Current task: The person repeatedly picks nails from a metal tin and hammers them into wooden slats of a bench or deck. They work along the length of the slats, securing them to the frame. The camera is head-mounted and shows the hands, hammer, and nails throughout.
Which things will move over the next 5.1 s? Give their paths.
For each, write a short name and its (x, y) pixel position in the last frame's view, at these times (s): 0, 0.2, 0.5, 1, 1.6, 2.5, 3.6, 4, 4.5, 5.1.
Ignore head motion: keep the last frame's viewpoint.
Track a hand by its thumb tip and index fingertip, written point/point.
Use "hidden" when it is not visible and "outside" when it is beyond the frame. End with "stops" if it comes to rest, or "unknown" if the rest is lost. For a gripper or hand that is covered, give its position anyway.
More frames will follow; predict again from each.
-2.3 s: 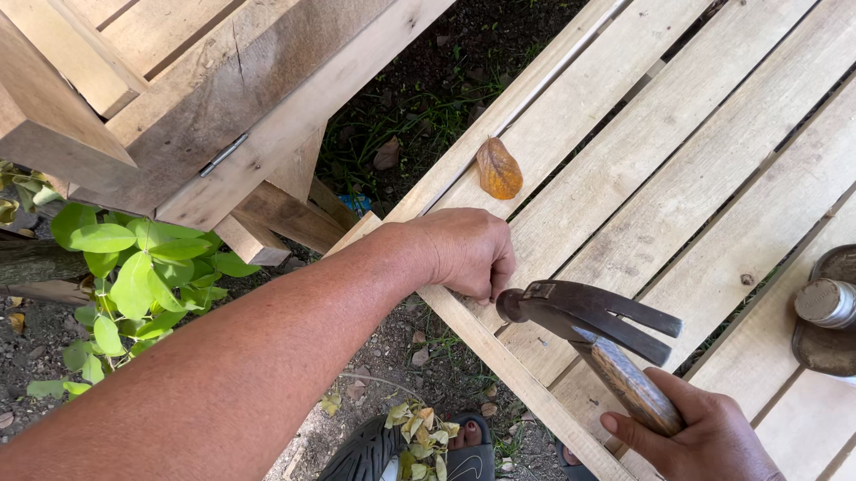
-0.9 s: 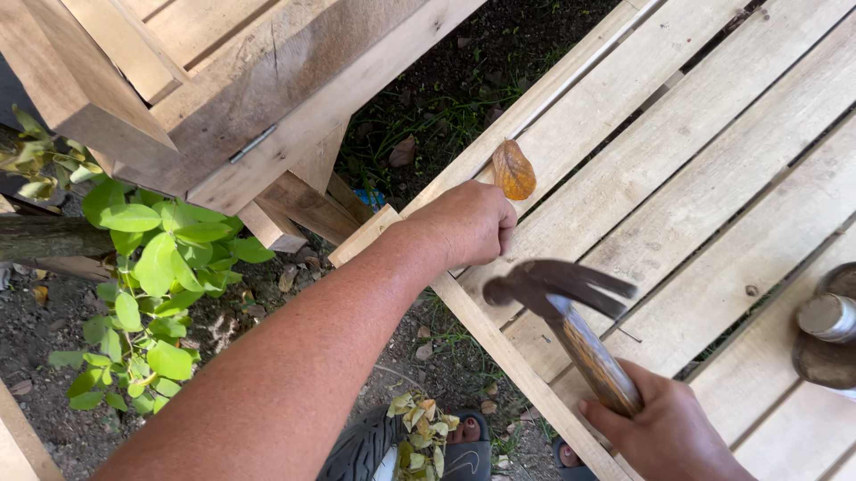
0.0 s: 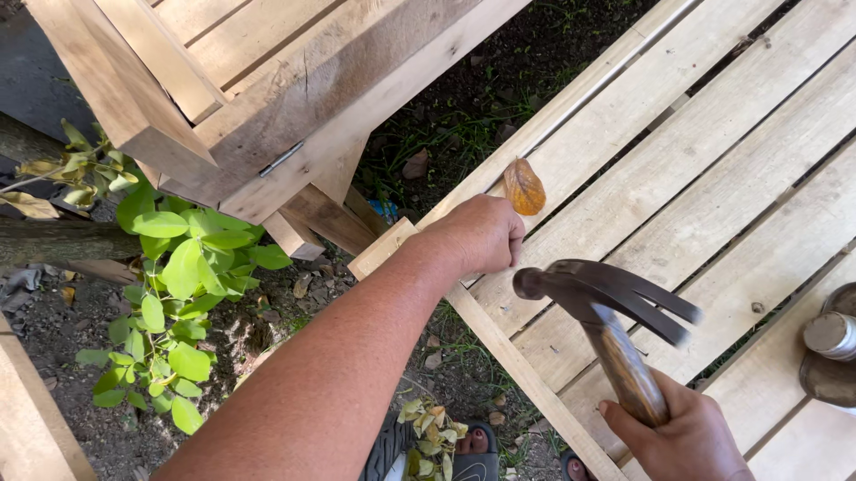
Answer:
claw hammer with wooden handle: (602, 327) (573, 326) (701, 307) (705, 299) (698, 297) (706, 298) (685, 286) (670, 286) (656, 289) (654, 294)
left hand: (502, 264)/(512, 263) (498, 263)/(509, 264) (548, 274)/(555, 283) (616, 358)/(615, 353) (624, 365)/(633, 356) (575, 306)/(592, 295) outside outside outside outside
right hand: (597, 399)/(614, 378) (603, 418)/(615, 400) (682, 392)/(695, 378) (683, 384)/(700, 382) (682, 386)/(694, 370) (678, 385)/(693, 384) (635, 363)/(634, 353) (625, 370)/(626, 360) (624, 369)/(631, 359) (630, 378)/(634, 368)

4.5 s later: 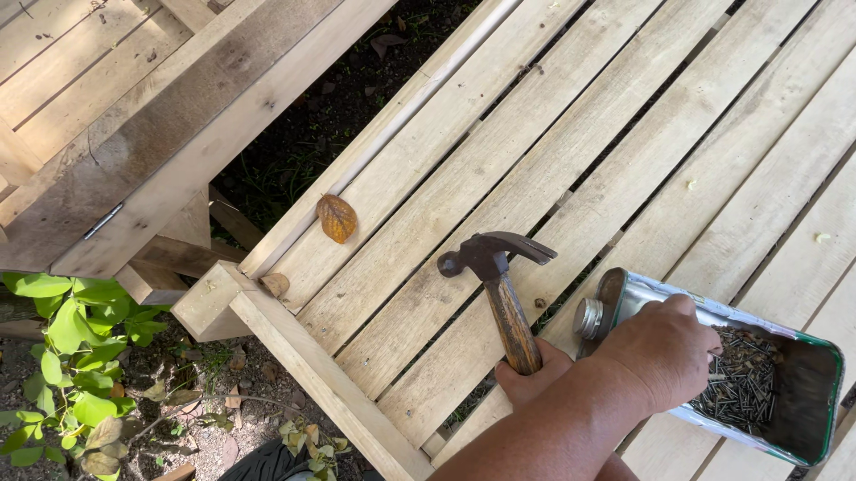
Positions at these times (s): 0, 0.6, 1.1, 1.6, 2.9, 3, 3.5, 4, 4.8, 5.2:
claw hammer with wooden handle: (499, 291) (501, 295) (449, 243) (449, 279) stops
orange-brown oval leaf: (337, 218) (337, 218) (337, 218) (388, 225) (229, 300) hidden hidden hidden hidden hidden
small steel nail: hidden hidden (509, 246) (360, 193) (345, 185) (344, 185) (272, 263) (306, 326) (349, 272) (350, 261)
left hand: (704, 361)/(711, 361) (718, 353)/(713, 342) (510, 254)/(509, 266) (360, 206)/(365, 215) (345, 191)/(352, 203) (341, 192)/(350, 205) (274, 268)/(286, 270) (293, 336)/(292, 340) (339, 276)/(344, 263) (338, 262)/(342, 254)
right hand: (501, 366)/(512, 355) (506, 374)/(517, 363) (477, 331)/(497, 305) (367, 292)/(369, 273) (359, 287)/(363, 282) (365, 287)/(375, 275) (357, 275)/(359, 273) (312, 314)/(306, 305) (358, 281)/(355, 278) (358, 271)/(355, 269)

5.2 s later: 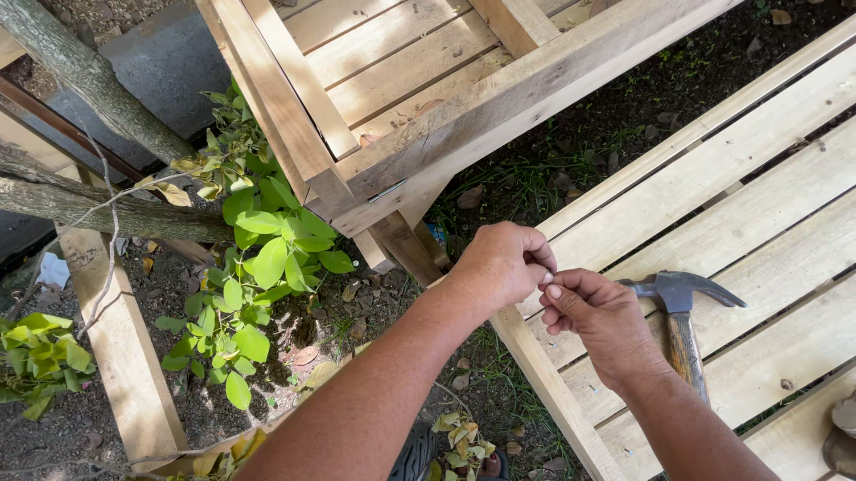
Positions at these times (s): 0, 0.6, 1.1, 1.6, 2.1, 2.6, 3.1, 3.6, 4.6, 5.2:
claw hammer with wooden handle: (679, 331) (679, 331) (677, 333) (677, 334) (668, 339) (667, 340) (671, 341) (667, 346) (651, 347) (644, 359)
small steel nail: (550, 279) hidden hidden hidden hidden (525, 272) hidden hidden hidden (535, 274)
left hand: (546, 279)/(551, 271) (515, 290)/(523, 296) (508, 290)/(517, 292) (507, 284)/(519, 288) (511, 273)/(518, 274) (520, 276)/(524, 271) (513, 287)/(520, 292) (525, 295)/(534, 288) (519, 292)/(528, 298) (536, 276)/(546, 278)
right hand: (551, 290)/(541, 287) (636, 349)/(636, 347) (646, 370)/(676, 352) (657, 384)/(695, 365) (639, 367)/(646, 361) (636, 372)/(642, 367) (649, 372)/(644, 367) (647, 379)/(643, 371) (632, 400)/(641, 376) (634, 406)/(663, 377)

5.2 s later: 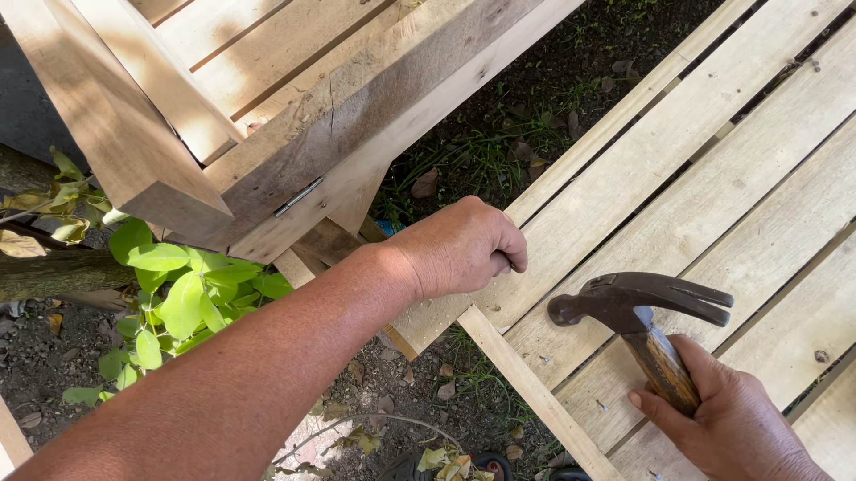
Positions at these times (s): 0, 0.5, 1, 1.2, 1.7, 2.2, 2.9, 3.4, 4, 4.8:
claw hammer with wooden handle: (647, 347) (651, 342) (650, 339) (648, 345) (643, 352) (639, 349) (633, 313) (630, 307) (641, 303) (664, 303)
small steel nail: (508, 267) (502, 286) (496, 304) (493, 302) (524, 311) (564, 322) (552, 298) (536, 310) (492, 287) (509, 280)
left hand: (510, 269)/(521, 270) (499, 278)/(499, 272) (488, 304)/(500, 298) (487, 298)/(498, 293) (503, 271)/(501, 271) (556, 318)/(561, 307) (544, 303)/(538, 293) (539, 313)/(535, 313) (569, 317)/(485, 290) (587, 337)/(505, 289)
right hand: (639, 395)/(664, 354) (641, 391)/(661, 350) (644, 391)/(665, 347) (637, 396)/(662, 356) (622, 397)/(641, 346) (614, 381)/(636, 340) (601, 332)/(608, 312) (609, 339)/(609, 289) (615, 333)/(609, 290) (619, 270)/(623, 245)

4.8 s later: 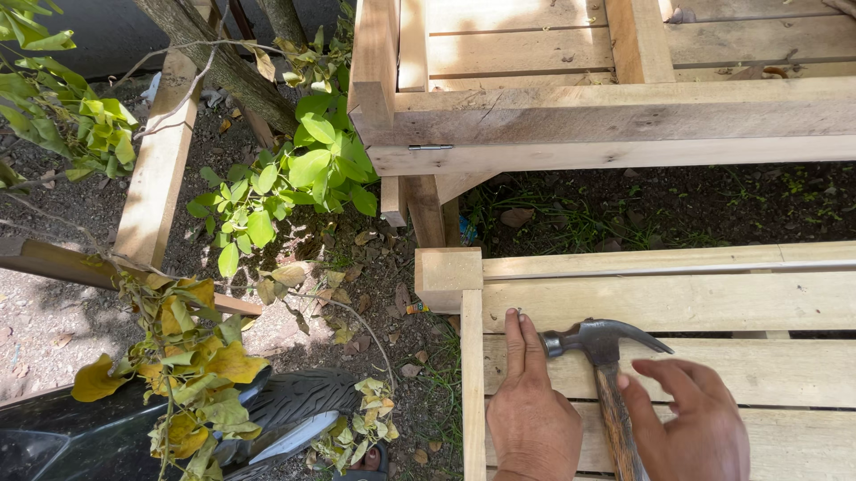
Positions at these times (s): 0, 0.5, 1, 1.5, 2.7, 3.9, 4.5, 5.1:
claw hammer with wooden handle: (609, 381) (609, 381) (609, 381) (609, 381) (609, 381) (597, 368) (569, 345) (558, 350)
small steel nail: (519, 314) (528, 315) (506, 309) (502, 312) (506, 312) (504, 304) (504, 304) hidden
left hand: (543, 404)/(512, 323) (555, 398)/(527, 323) (535, 412)/(531, 380) (533, 409)/(527, 380) (545, 407)/(528, 361) (517, 399)/(520, 380) stops
right hand: (610, 383)/(631, 369) (539, 318)/(535, 312) (513, 308)/(515, 300) (510, 311)/(514, 304) (517, 308)/(515, 301) (570, 448)/(600, 422) (554, 419)/(583, 397) (549, 415)/(577, 395)

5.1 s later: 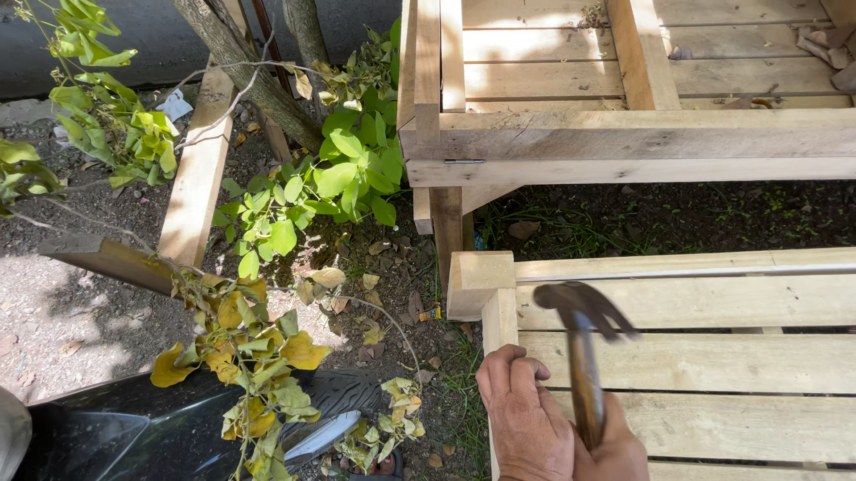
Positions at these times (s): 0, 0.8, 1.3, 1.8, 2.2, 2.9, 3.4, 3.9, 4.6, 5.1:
claw hammer with wooden handle: (580, 345) (573, 339) (598, 429) (565, 406) (559, 338) (579, 336) (601, 344) (635, 377) (585, 331) (548, 338)
left hand: (537, 391)/(541, 376) (527, 393)/(529, 379) (516, 396)/(513, 375) (517, 395)/(516, 375) (517, 398)/(517, 380) (518, 399)/(520, 381) (515, 397)/(520, 379) (516, 396)/(520, 380) (521, 395)/(522, 381) (519, 389)/(519, 375)
right hand: (564, 413)/(589, 394) (561, 402)/(581, 384) (568, 458)/(585, 436) (557, 459)/(576, 434) (560, 426)/(577, 400) (576, 428)/(596, 402) (568, 415)/(592, 396) (592, 416)/(618, 403) (575, 408)/(595, 399) (571, 433)/(583, 410)

